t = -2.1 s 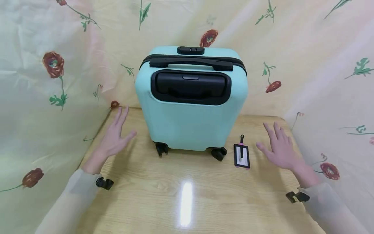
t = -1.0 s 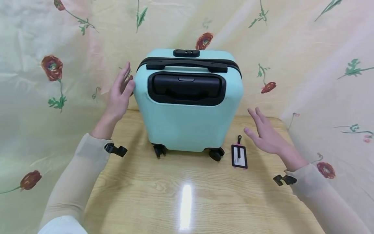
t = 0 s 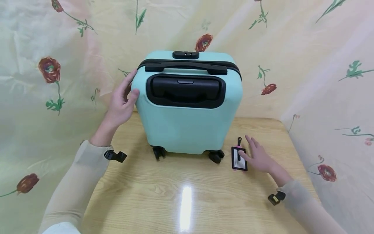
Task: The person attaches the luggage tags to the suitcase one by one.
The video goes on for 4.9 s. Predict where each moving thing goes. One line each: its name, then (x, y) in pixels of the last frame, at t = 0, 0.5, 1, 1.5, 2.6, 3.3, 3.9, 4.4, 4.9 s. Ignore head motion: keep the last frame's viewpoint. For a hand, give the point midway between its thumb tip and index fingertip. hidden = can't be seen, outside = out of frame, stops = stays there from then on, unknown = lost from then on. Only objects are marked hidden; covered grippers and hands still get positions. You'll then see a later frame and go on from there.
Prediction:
black and pink luggage tag: (239, 158) (238, 155) (243, 152) (259, 138) (267, 105) (232, 98) (222, 94) (207, 87) (187, 89)
right hand: (248, 143) (244, 154) (249, 151) (263, 136) (271, 100) (237, 94) (227, 89) (213, 82) (196, 84)

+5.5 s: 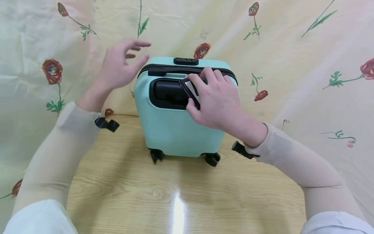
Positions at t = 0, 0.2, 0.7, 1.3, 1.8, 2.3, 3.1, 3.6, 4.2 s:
left hand: (157, 51) (177, 55) (196, 67) (192, 64) (195, 59) (196, 58) (196, 54) (196, 49) (195, 48)
right hand: (195, 88) (195, 88) (195, 88) (199, 89) (200, 77) (200, 73) (201, 65) (198, 56) (195, 61)

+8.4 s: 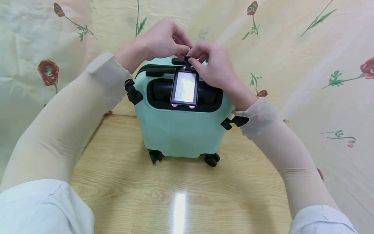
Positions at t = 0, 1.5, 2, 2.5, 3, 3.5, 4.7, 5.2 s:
left hand: (197, 49) (197, 45) (196, 40) (195, 38) (194, 35) (193, 53) (190, 62) (190, 61)
right hand: (196, 57) (195, 65) (194, 66) (193, 66) (196, 54) (194, 48) (192, 56) (193, 58)

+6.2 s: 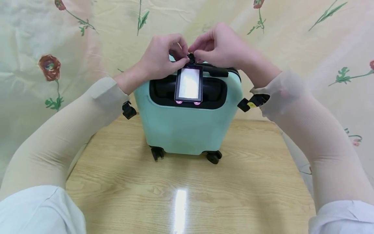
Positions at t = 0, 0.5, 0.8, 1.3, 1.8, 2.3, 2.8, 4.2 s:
left hand: (193, 55) (197, 57) (201, 59) stops
right hand: (197, 56) (198, 59) (199, 60) (200, 64) stops

